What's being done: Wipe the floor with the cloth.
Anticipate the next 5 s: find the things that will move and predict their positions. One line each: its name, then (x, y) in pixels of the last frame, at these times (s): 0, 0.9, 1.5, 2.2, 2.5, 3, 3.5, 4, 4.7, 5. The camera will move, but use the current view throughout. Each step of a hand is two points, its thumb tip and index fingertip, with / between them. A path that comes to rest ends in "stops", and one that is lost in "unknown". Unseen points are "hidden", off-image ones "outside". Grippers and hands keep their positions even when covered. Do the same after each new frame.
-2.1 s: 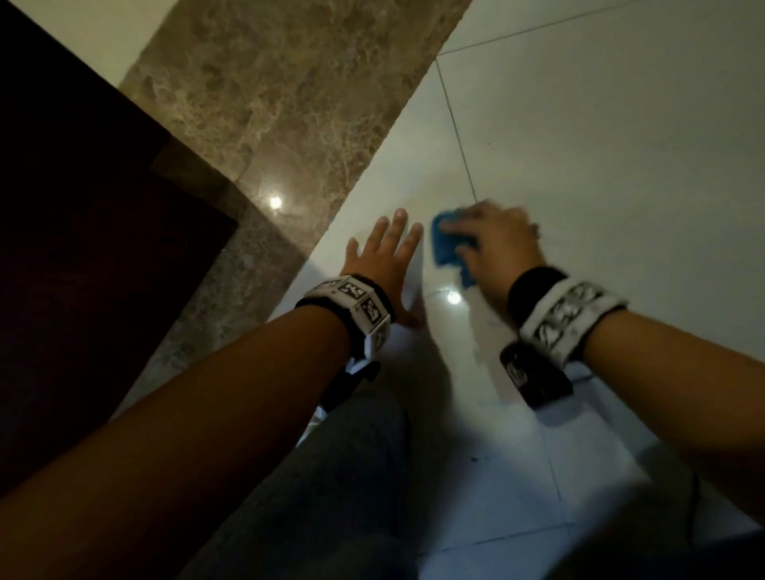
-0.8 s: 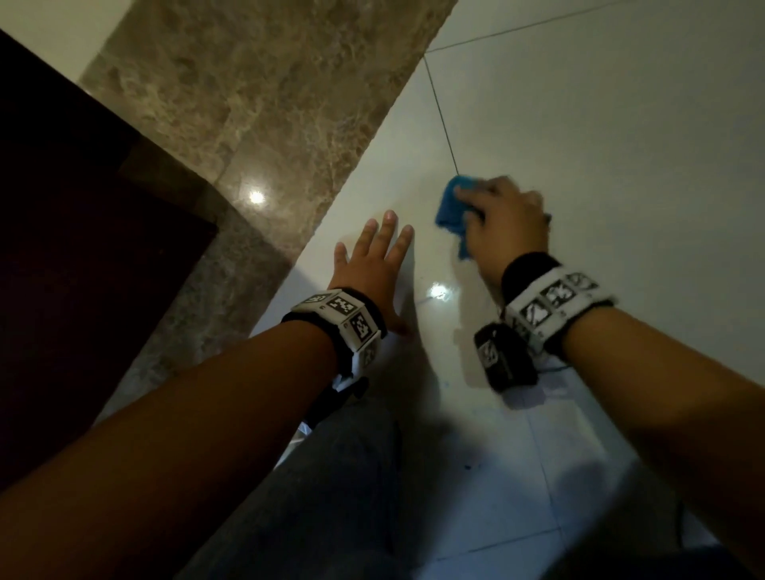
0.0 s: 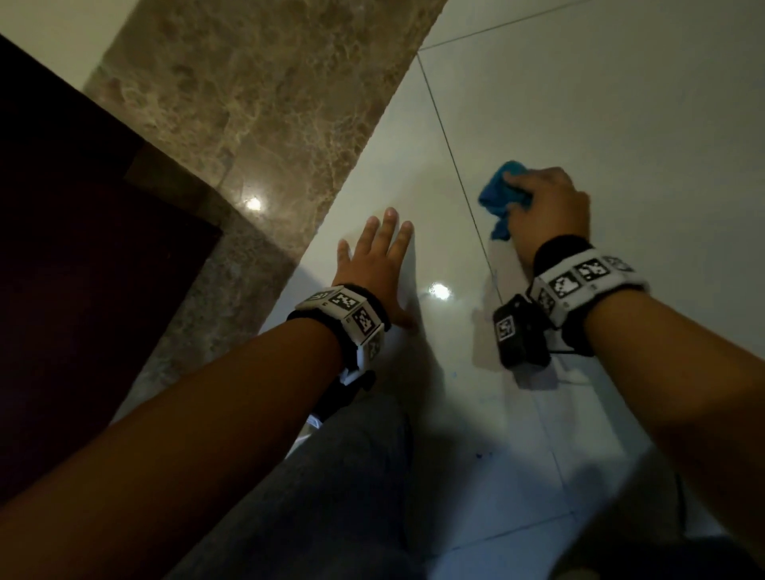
blue cloth: (503, 196) (532, 200) (477, 235) (502, 203) (479, 248) (492, 238) (519, 221) (522, 221) (488, 280) (526, 271)
left hand: (415, 320)/(406, 220) (416, 326)/(407, 218) (416, 325)/(408, 215) (453, 313)/(452, 198) (459, 307)/(470, 194) (455, 294)/(493, 184) (455, 292)/(493, 183) (457, 291)/(498, 181) (464, 310)/(516, 209) (452, 322)/(519, 228)
right hand: (513, 210)/(501, 181) (542, 216)/(531, 185) (497, 241)/(470, 219) (521, 210)/(497, 185) (494, 248)/(476, 223) (496, 240)/(491, 215) (536, 231)/(522, 208) (533, 231)/(521, 204) (493, 298)/(484, 273) (528, 285)/(522, 258)

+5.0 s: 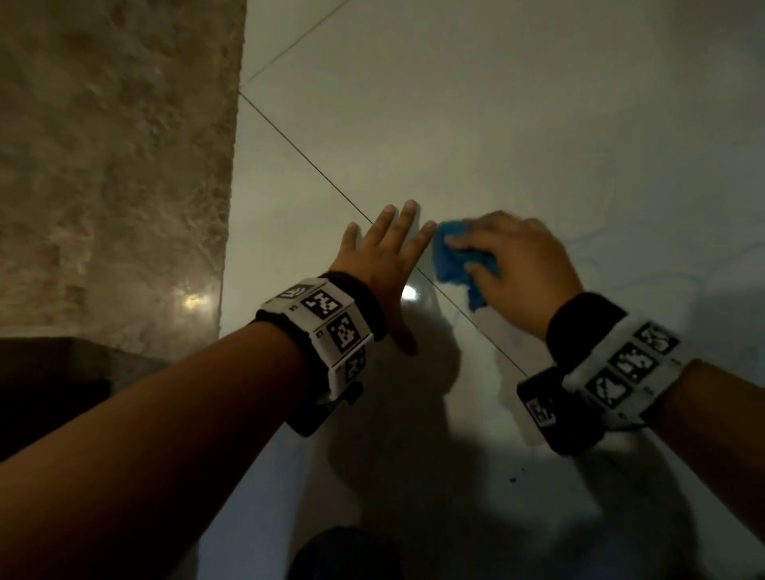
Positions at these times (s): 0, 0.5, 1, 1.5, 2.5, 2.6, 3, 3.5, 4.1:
blue cloth: (459, 257) (439, 312) (463, 287) (508, 216) (480, 267) (521, 212) (520, 217) (558, 205) (497, 256)
right hand: (469, 271)/(448, 246) (445, 336)/(429, 323) (479, 286)/(453, 272) (514, 222)/(500, 191) (504, 273)/(475, 250) (538, 221)/(514, 196) (529, 223)/(516, 199) (561, 211)/(552, 186) (506, 268)/(489, 248)

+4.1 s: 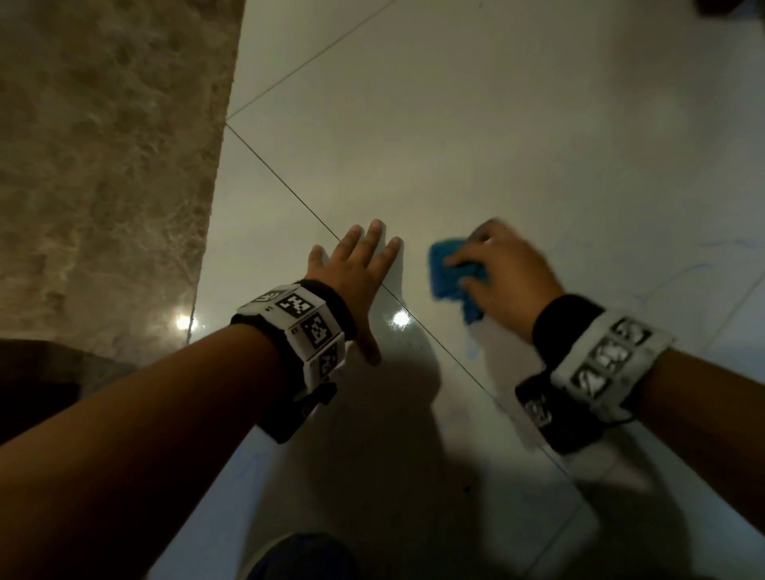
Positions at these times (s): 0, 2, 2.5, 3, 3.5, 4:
blue cloth: (454, 273) (526, 260) (490, 289) (518, 283) (556, 249) (510, 283)
left hand: (376, 360)/(395, 236) (430, 320)/(489, 216) stops
right hand: (463, 284)/(448, 265) (536, 268)/(522, 254) (508, 300)/(500, 291) (533, 299)/(523, 281) (562, 259)/(552, 245) (518, 287)/(510, 280)

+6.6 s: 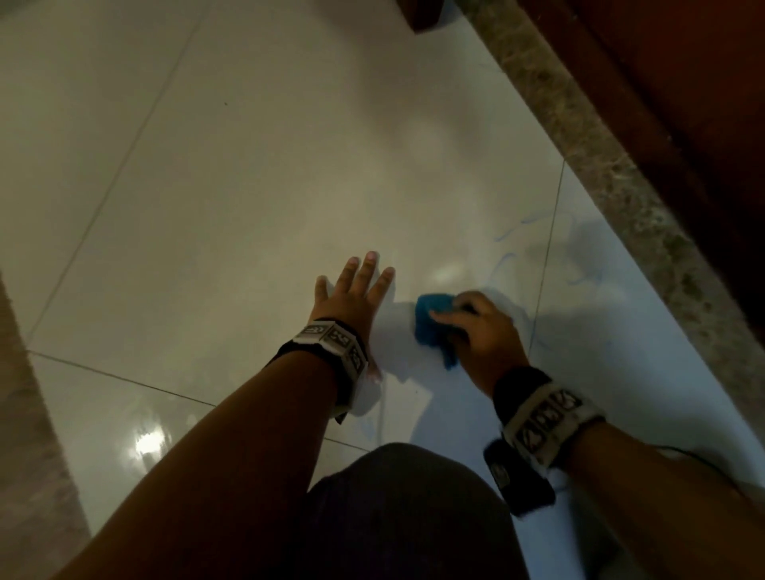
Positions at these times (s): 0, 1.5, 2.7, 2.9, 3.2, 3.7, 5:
blue cloth: (438, 323) (498, 230) (547, 217) (505, 245) (565, 212) (546, 222) (500, 266)
left hand: (376, 377)/(384, 268) (419, 352)/(426, 249) (422, 354)/(426, 248) stops
right hand: (449, 323)/(436, 314) (513, 237)/(496, 220) (555, 223)/(548, 206) (518, 250)/(503, 233) (568, 220)/(573, 220) (544, 235)/(543, 218) (510, 278)/(495, 260)

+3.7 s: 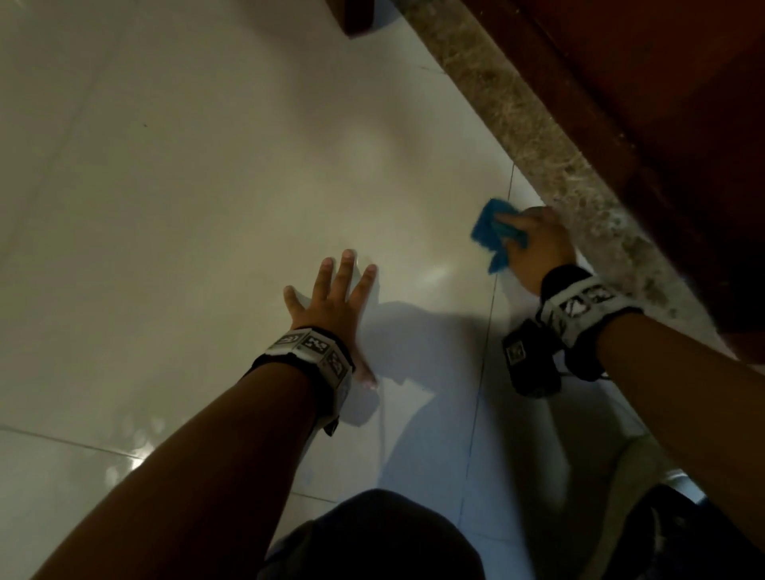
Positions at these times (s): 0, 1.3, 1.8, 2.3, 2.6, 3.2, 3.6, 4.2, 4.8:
blue cloth: (497, 231) (449, 282) (438, 296) (447, 304) (507, 252) (435, 313) (500, 251) (391, 304) (441, 257)
left hand: (369, 387)/(368, 266) (368, 388)/(369, 266) (370, 387)/(368, 265) (371, 388)/(370, 263) (371, 388)/(371, 264) (370, 385)/(370, 262) (367, 383)/(372, 261) (378, 319)/(361, 249) (388, 286)/(392, 256)
right hand: (495, 245)/(495, 227) (460, 295)/(443, 276) (449, 306)/(434, 288) (461, 309)/(447, 292) (502, 268)/(500, 246) (454, 319)/(429, 301) (505, 260)/(502, 240) (393, 289)/(380, 265) (450, 244)/(417, 220)

